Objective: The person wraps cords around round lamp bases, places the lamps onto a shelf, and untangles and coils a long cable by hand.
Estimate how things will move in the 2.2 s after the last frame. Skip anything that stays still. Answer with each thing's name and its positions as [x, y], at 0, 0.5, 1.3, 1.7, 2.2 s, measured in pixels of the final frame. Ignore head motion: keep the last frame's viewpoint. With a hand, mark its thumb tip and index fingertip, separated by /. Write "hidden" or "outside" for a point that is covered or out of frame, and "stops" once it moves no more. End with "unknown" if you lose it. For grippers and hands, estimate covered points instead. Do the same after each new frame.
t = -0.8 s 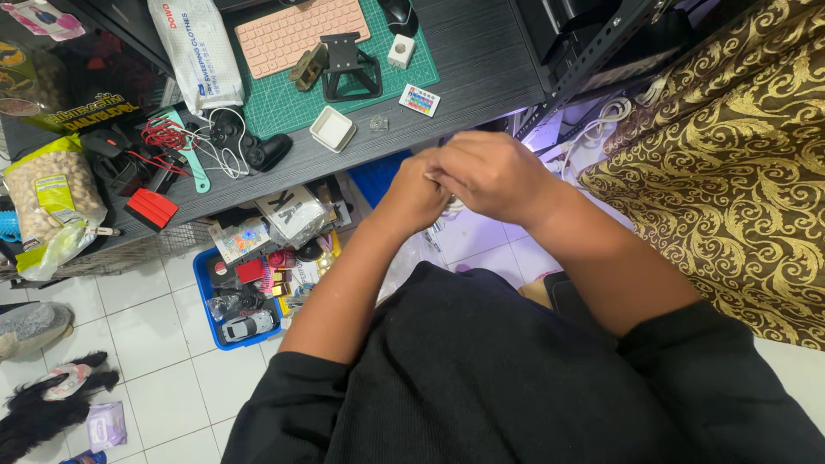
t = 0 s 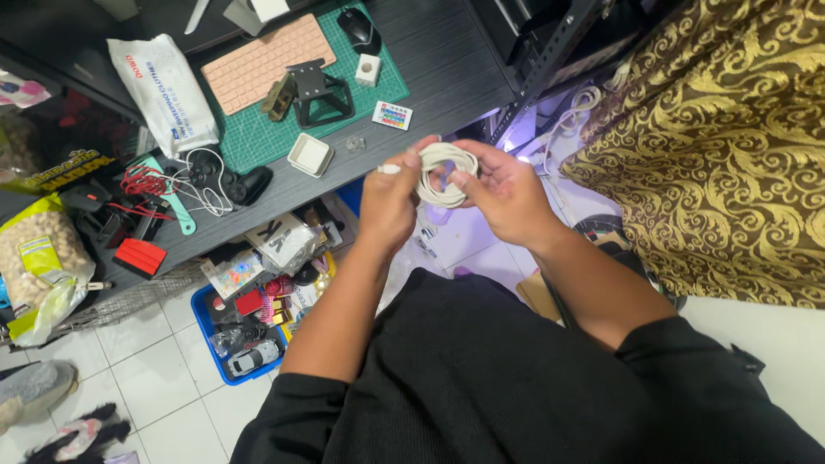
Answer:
coiled white cable: [446, 174] [485, 150] outside hidden hidden
left hand: [415, 155]/[434, 143] [449, 129]/[479, 121] [607, 104]/[596, 87] [574, 121]/[571, 114] [513, 145]/[510, 141]
right hand: [458, 177]/[451, 147] [505, 157]/[496, 140] outside outside outside

